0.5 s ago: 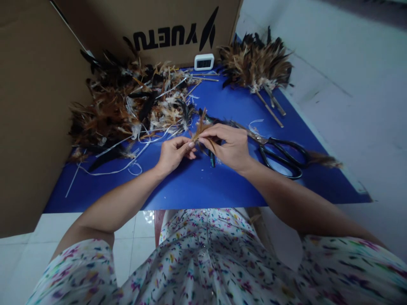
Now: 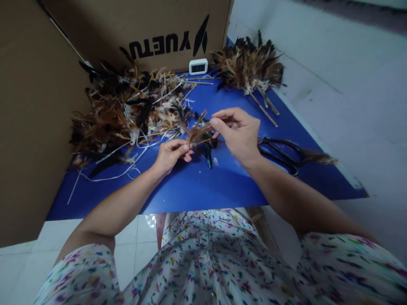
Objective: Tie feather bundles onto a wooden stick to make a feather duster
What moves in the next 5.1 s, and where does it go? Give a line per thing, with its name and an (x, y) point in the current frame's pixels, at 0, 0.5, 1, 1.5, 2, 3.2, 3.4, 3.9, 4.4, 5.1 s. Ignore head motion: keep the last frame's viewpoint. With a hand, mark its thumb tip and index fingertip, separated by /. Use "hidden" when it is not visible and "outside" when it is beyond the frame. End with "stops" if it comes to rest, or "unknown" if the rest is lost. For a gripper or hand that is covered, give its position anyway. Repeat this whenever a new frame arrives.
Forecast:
small brown feather bundle: (198, 136) (173, 124) (164, 116) (164, 116) (163, 117) (166, 118) (167, 118) (170, 121) (196, 138) (200, 142)
black feather: hidden hidden (185, 117) (183, 114) (192, 102) (194, 134) (194, 134) (194, 134) hidden hidden
reddish-brown feather: hidden hidden hidden hidden hidden hidden (187, 114) (201, 105) (207, 120) (207, 127)
left hand: (192, 147)/(190, 148) (178, 138)/(175, 142) (171, 126)/(167, 135) (172, 127)/(169, 135) (172, 129)/(169, 136) (173, 129)/(171, 134) (174, 129)/(172, 134) (177, 134)/(175, 139) (188, 146)/(188, 151) (193, 150)/(190, 155)
right hand: (209, 120)/(210, 120) (209, 121)/(211, 121) (196, 118)/(188, 117) (188, 114)/(184, 115) (195, 105)/(191, 103) (193, 115)/(192, 117) (192, 115)/(192, 114) (191, 118)/(199, 117) (195, 129)/(200, 125) (190, 145)/(194, 143)

